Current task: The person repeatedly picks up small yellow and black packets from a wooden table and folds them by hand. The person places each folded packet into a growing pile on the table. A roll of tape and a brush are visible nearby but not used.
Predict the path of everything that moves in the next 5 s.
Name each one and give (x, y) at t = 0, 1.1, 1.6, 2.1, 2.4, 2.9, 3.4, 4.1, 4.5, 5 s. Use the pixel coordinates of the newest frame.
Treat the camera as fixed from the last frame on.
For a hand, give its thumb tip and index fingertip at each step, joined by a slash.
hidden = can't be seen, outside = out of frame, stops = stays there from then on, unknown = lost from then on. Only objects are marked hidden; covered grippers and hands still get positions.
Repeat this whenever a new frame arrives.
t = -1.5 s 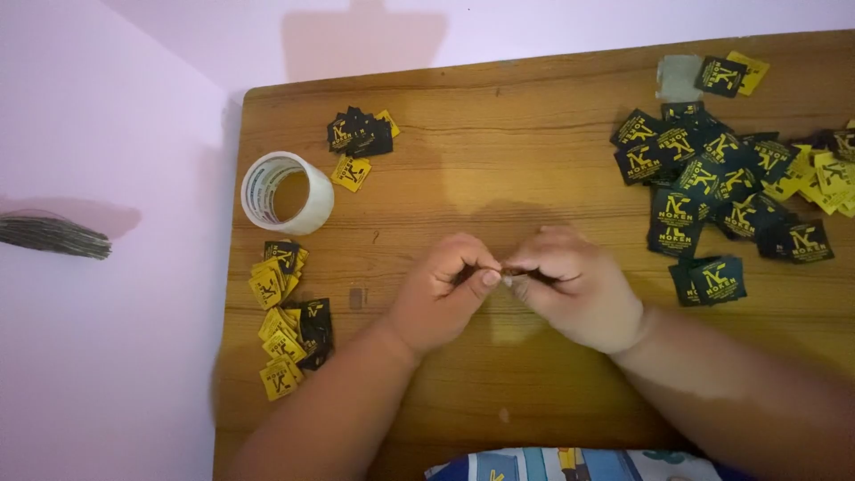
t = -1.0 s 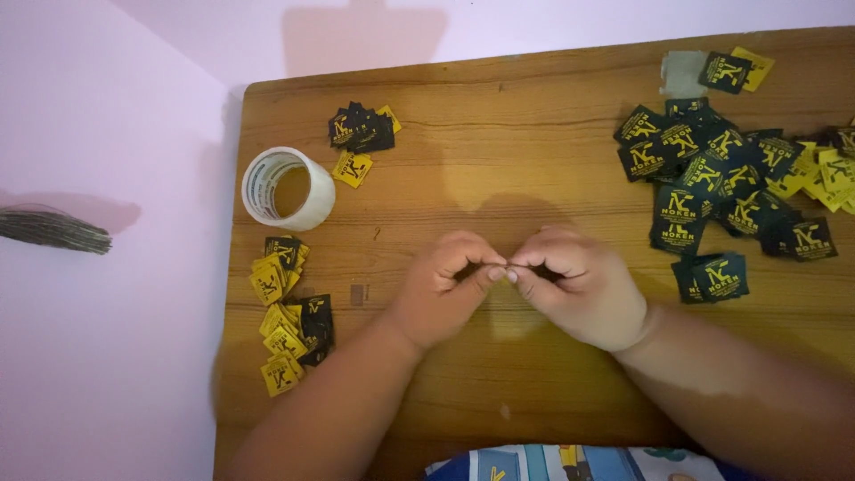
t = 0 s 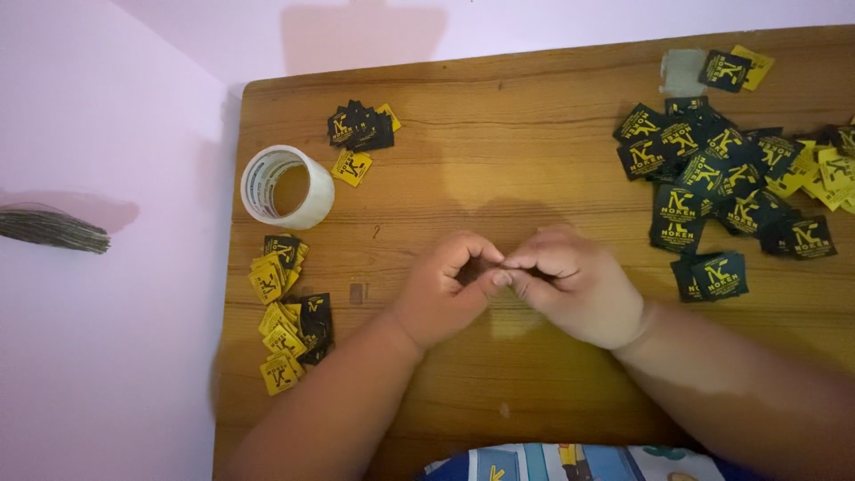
left hand: (509, 274)/(498, 261) (523, 299)/(505, 265) (492, 258)/(488, 264) (496, 260)/(495, 265) (509, 271)/(504, 272) (494, 264)/(489, 264) (502, 263)/(498, 269) (500, 273)/(494, 254) (497, 266)/(494, 259) (487, 256)/(489, 252)
right hand: (499, 278)/(499, 271) (503, 272)/(496, 267) (514, 269)/(513, 271) (504, 274)/(503, 272) (498, 279)/(505, 281) (517, 263)/(520, 260) (503, 279)/(510, 276) (503, 282)/(510, 275) (501, 284)/(514, 283) (506, 286)/(505, 251)

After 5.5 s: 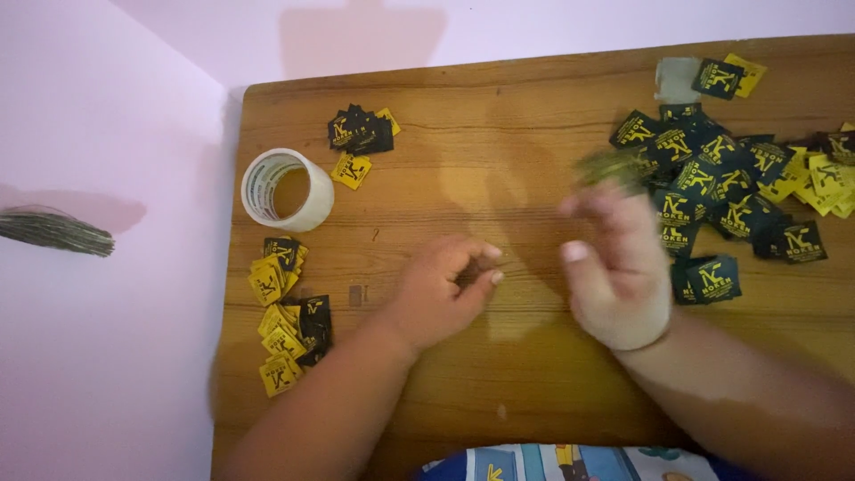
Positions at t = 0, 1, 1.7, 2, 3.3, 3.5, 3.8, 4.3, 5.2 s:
black and yellow packet: hidden hidden hidden hidden (349, 228) (353, 231) (391, 214) (464, 231) (501, 249)
black and yellow packet: (281, 251) (281, 251) (353, 227) (401, 227) stops
small stack of yellow packets: hidden hidden hidden (342, 242) (379, 236) stops
left hand: (496, 273)/(495, 258) (375, 299)/(374, 293) (358, 283)/(356, 278) (351, 255)/(326, 216) (339, 237)/(331, 239) (350, 238)/(338, 253) (384, 227)/(374, 256) (461, 241)/(454, 248) (489, 244)/(492, 240)
right hand: (574, 243)/(591, 198) (490, 306)/(490, 278) (491, 307)/(492, 283) (490, 306)/(493, 284) (485, 247)/(503, 259) (479, 241)/(495, 249) (480, 234)/(485, 245) (471, 243)/(474, 220) (512, 246)/(516, 248)

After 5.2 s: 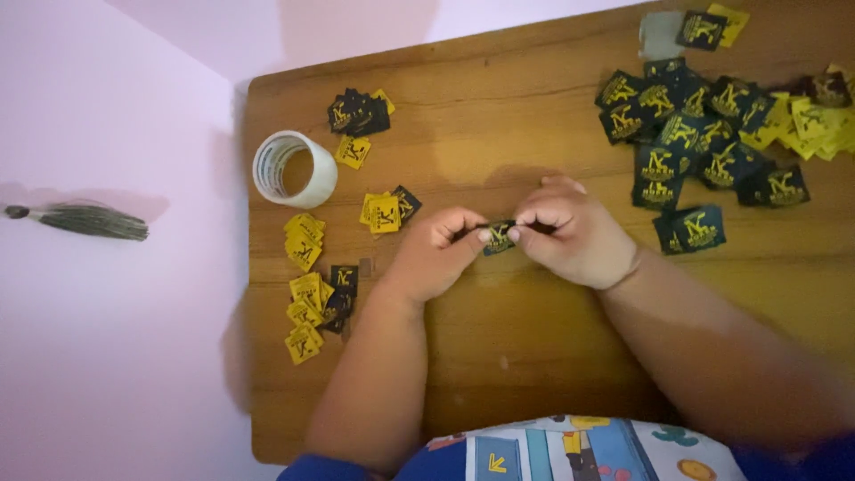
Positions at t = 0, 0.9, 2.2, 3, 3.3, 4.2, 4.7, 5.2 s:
black and yellow packet: (498, 237) (497, 271) (488, 251) (495, 266) (492, 266) (489, 260) stops
left hand: (486, 232)/(489, 228) (489, 268)/(485, 280) (476, 247)/(475, 254) (486, 266)/(485, 260) (487, 257)/(487, 257) (481, 251)/(480, 256) (485, 254)/(487, 250) (477, 256)/(481, 257)
right hand: (509, 233)/(514, 234) (501, 262)/(506, 264) (496, 265)/(501, 255) (498, 259)/(504, 256) (497, 262)/(501, 259) (496, 258)/(498, 256) (490, 268)/(495, 256) (499, 251)/(502, 255)

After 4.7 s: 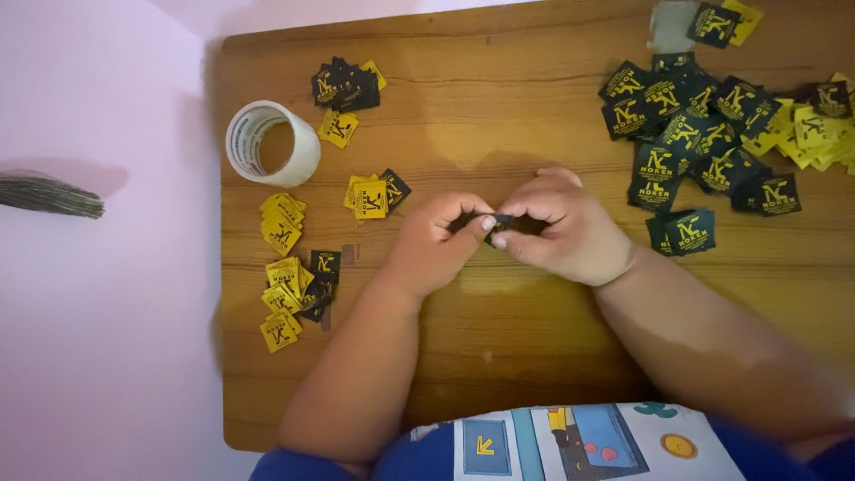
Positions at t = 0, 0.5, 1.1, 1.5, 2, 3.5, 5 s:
black and yellow packet: (497, 226) (492, 222) (484, 227) (498, 224) (488, 215) (509, 141) (494, 196)
left hand: (489, 219)/(491, 215) (479, 222)/(483, 223) (482, 205)/(480, 218) (486, 216)/(486, 218) (474, 198)/(475, 205) (444, 200)/(436, 191) (478, 207)/(478, 203)
right hand: (492, 235)/(498, 222) (502, 218)/(504, 221) (492, 226)/(497, 222) (494, 217)/(499, 214) (493, 224)/(496, 216) (530, 181)/(595, 111) (508, 200)/(502, 205)

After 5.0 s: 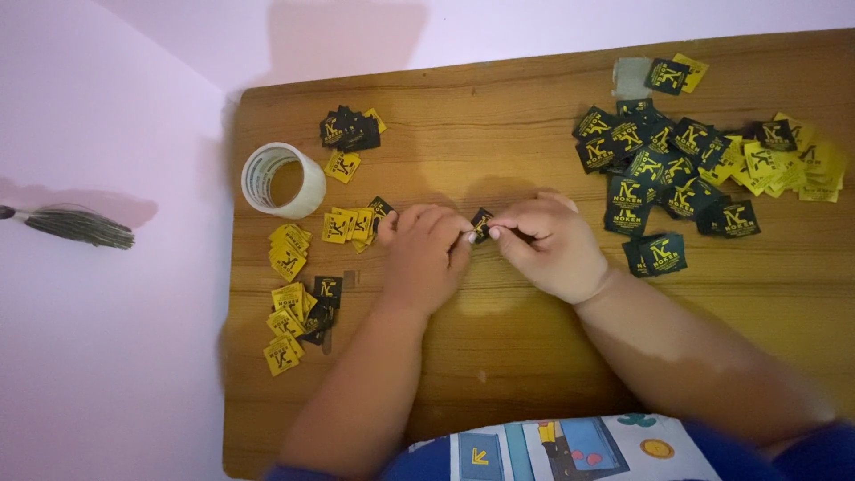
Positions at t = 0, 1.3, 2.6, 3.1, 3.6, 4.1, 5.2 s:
black and yellow packet: (481, 226) (648, 115) stops
black and yellow packet: (379, 211) hidden (486, 243) (487, 227) (479, 239) (486, 233) (492, 244)
small stack of yellow packets: (362, 226) (399, 204) (400, 215) stops
left hand: (468, 236)/(468, 233) (442, 221)/(447, 201) (470, 236)/(472, 238) (476, 237)/(473, 226) (465, 229)/(466, 238) (472, 238)/(472, 235) (481, 242)/(481, 239)
right hand: (494, 230)/(489, 234) (480, 257)/(474, 236) (494, 233)/(496, 245) (497, 227)/(491, 227) (484, 242)/(486, 241) (494, 231)/(497, 236) (484, 254)/(492, 246)

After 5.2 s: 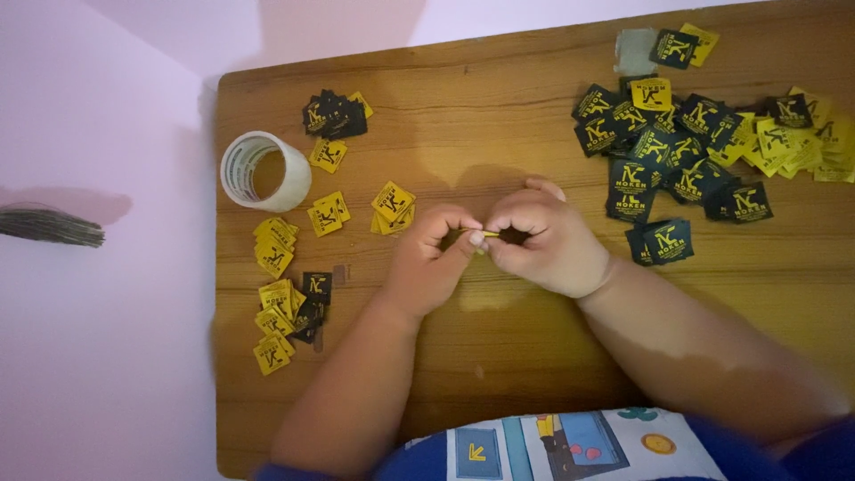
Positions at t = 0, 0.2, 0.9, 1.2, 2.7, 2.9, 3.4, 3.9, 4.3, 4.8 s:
black and yellow packet: (488, 235) (482, 232) (478, 232) (475, 224) (474, 228) (468, 224) (485, 242) (489, 233) (492, 231) (480, 213)
left hand: (478, 232)/(477, 228) (472, 230)/(472, 229) (465, 221)/(469, 228) (455, 215)/(459, 220) (474, 228)/(480, 226) (465, 226)/(469, 220) (480, 237)/(480, 237) (479, 233)/(483, 228) (481, 234)/(488, 228) (453, 225)/(468, 225)
right hand: (481, 243)/(489, 236) (481, 238)/(490, 239) (481, 234)/(483, 233) (476, 238)/(484, 233) (494, 230)/(494, 222) (488, 239)/(487, 225) (484, 243)/(494, 248) (500, 224)/(497, 246) (491, 232)/(475, 237) (489, 226)/(484, 229)

